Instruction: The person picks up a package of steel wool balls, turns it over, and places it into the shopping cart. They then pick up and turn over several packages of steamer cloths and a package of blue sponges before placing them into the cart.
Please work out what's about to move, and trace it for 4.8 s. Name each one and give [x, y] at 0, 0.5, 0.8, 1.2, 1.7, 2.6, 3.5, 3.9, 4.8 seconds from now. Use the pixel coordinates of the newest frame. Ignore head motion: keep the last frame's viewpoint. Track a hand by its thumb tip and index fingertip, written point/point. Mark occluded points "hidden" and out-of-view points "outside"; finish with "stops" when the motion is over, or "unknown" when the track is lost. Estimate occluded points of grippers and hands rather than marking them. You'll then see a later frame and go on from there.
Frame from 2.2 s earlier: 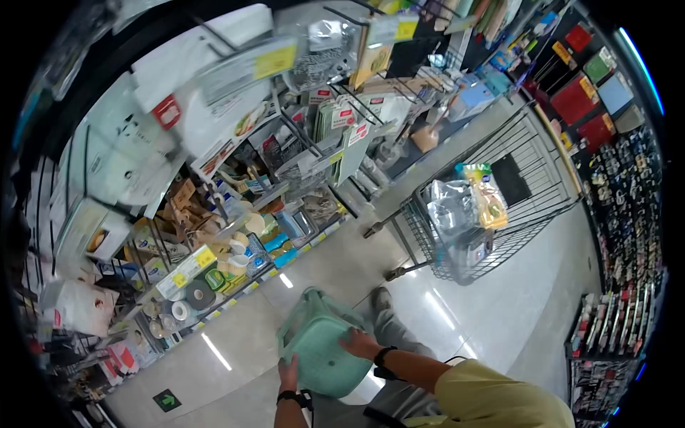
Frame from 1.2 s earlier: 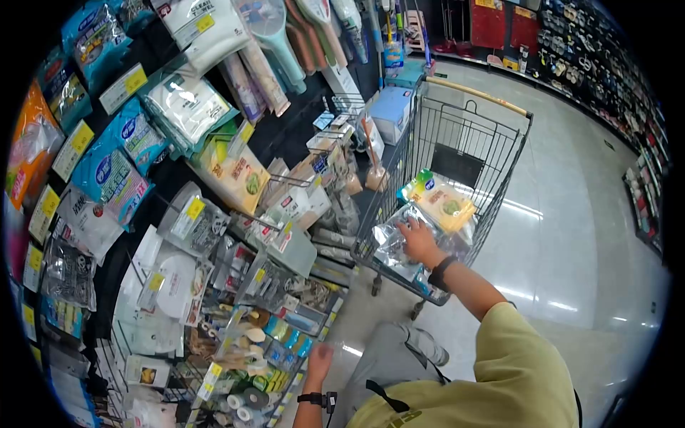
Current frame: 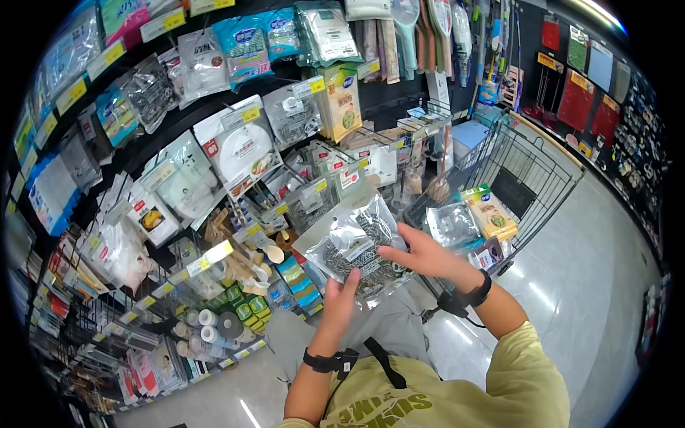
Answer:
silver steel wool package: [355, 244] [312, 284] [322, 287] [353, 260] [345, 187] [326, 124] [316, 122] [305, 120] [288, 117]
left hand: [356, 271]/[354, 259] [317, 277]/[346, 264] [345, 285]/[363, 278] [340, 253]/[335, 250] [324, 190]/[315, 184] [294, 135]/[284, 130] [290, 132]/[282, 129] [281, 128]/[274, 128] [392, 198]/[387, 186]
right hand: [382, 253]/[380, 231] [344, 323]/[335, 295] [350, 314]/[346, 286] [382, 265]/[379, 244] [361, 170]/[360, 167] [312, 117]/[317, 99] [301, 114]/[305, 92] [291, 113]/[298, 95] [430, 190]/[434, 186]

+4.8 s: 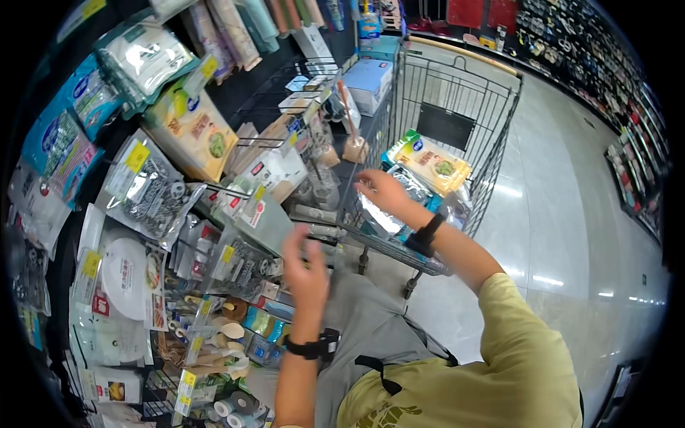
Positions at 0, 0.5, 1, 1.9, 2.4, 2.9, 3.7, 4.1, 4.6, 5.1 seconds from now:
silver steel wool package: [387, 205] [390, 202] [383, 225] [370, 233] [308, 301] [292, 350] [176, 210] [164, 213] [160, 216] [159, 217]
wire shopping cart: [437, 160] [437, 160] [434, 176] [432, 179] [430, 185] stops
left hand: [317, 243]/[302, 226] [427, 272]/[417, 261] [418, 305]/[408, 295] [403, 319]/[388, 292] [299, 342]/[295, 317] [283, 334]/[309, 327] [158, 243]/[161, 227] [144, 235]/[147, 221] [145, 230]/[151, 219] [141, 232]/[143, 216]
right hand: [356, 187]/[359, 178] [401, 215]/[408, 189] [398, 225]/[414, 211] [424, 266]/[413, 251] [375, 315]/[364, 289] [333, 411]/[305, 396] [183, 248]/[151, 208] [164, 234]/[132, 194] [160, 233]/[129, 196] [156, 232]/[126, 195]

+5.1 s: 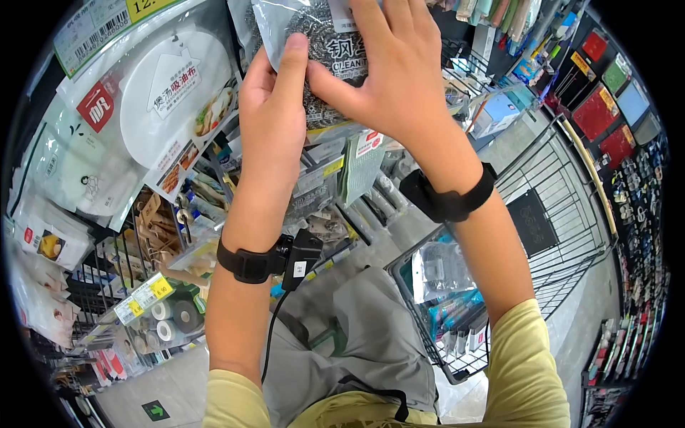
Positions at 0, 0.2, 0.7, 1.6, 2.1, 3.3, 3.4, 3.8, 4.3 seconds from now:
silver steel wool package: [326, 51] [324, 47] [285, 18] [314, 23] stops
silver steel wool package: [442, 271] [442, 271] [442, 271] [443, 268] [491, 280] [385, 365] [382, 366] [431, 334] [445, 330]
wire shopping cart: [506, 246] [506, 246] [506, 246] [516, 256] [529, 271] stops
left hand: [298, 37]/[309, 26] [293, 32]/[303, 23] [270, 22]/[276, 27] [442, 303]/[438, 301] [464, 301]/[460, 268] [361, 351]/[395, 330] [350, 347]/[380, 327] [371, 372]/[373, 337] [374, 374]/[377, 343]
right hand: [320, 61]/outside [314, 55]/outside [290, 40]/outside [443, 273]/[455, 246] [500, 286]/[511, 278] [433, 385]/[456, 332] [434, 380]/[426, 343] [474, 345]/[470, 315] [493, 340]/[487, 311]

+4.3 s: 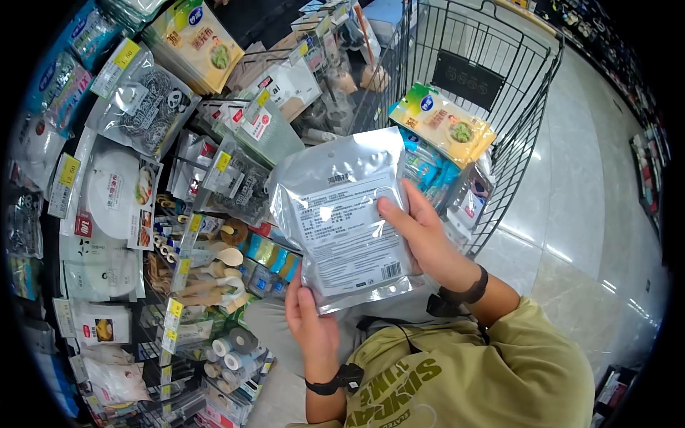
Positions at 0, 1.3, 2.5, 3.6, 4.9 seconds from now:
silver steel wool package: [345, 221] [338, 227] [340, 237] [368, 260] [336, 246]
left hand: [300, 288]/[300, 262] [301, 298]/[296, 277] [296, 303]/[294, 283] [315, 294]/[325, 276] [278, 305]/[303, 277]
right hand: [380, 204]/[372, 181] [374, 217]/[362, 195] [391, 209]/[368, 209] [380, 205]/[347, 210] [377, 208]/[366, 205]

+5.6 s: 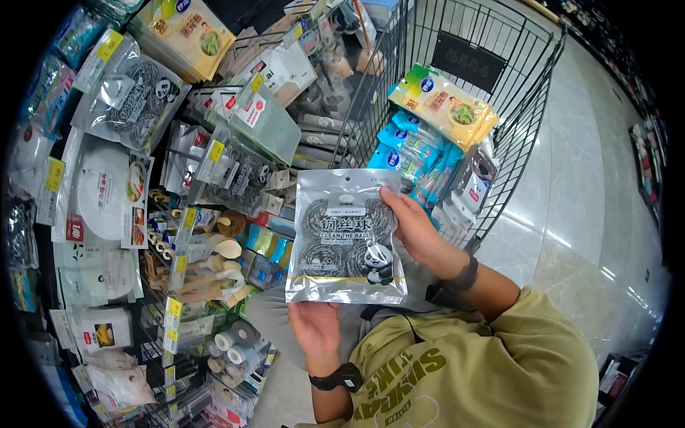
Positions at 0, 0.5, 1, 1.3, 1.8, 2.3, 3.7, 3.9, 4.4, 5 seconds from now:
silver steel wool package: [347, 236] [327, 222] [336, 201] [352, 197] [356, 207] [351, 215] [174, 104] [170, 100] [168, 85] [166, 82]
left hand: [286, 304]/[296, 276] [275, 326]/[275, 266] [276, 277]/[263, 251] [264, 280]/[257, 256] [249, 284]/[254, 263] [243, 293]/[245, 268] [194, 172]/[212, 162] [184, 161]/[204, 150] [167, 157]/[187, 145] [159, 157]/[172, 148]
right hand: [384, 190]/[372, 195] [384, 201]/[371, 199] [377, 258]/[363, 244] [378, 276]/[362, 258] [377, 284]/[355, 296] [369, 293]/[353, 296] [146, 48]/[149, 57] [140, 46]/[144, 54] [141, 36]/[142, 41] [142, 29]/[146, 32]

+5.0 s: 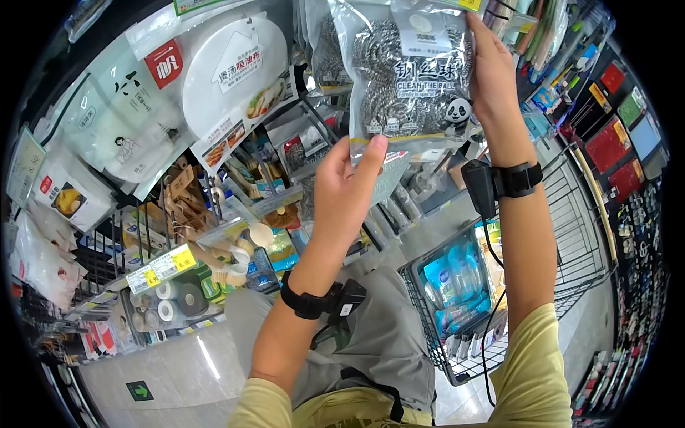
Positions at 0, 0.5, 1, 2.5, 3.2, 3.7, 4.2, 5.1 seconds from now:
silver steel wool package: [412, 70] [411, 65] [418, 65] [355, 39] stops
yellow steamer cloth package: [491, 251] [491, 251] [491, 251] [491, 251] [489, 264] [486, 266] [486, 272] [519, 264]
left hand: [380, 140]/[380, 139] [380, 103]/[364, 86] [408, 55]/outside [465, 267]/[474, 241] [448, 314]/[446, 309] [447, 323]/[443, 319] [451, 337]/[448, 331] [457, 334]/[458, 326]
right hand: [472, 21]/[456, 18] [476, 13]/[455, 8] [476, 14]/[458, 9] [524, 199]/[520, 202] [503, 286]/[516, 288] [501, 290]/[517, 289] [500, 299]/[518, 295] [539, 280]/[539, 283]

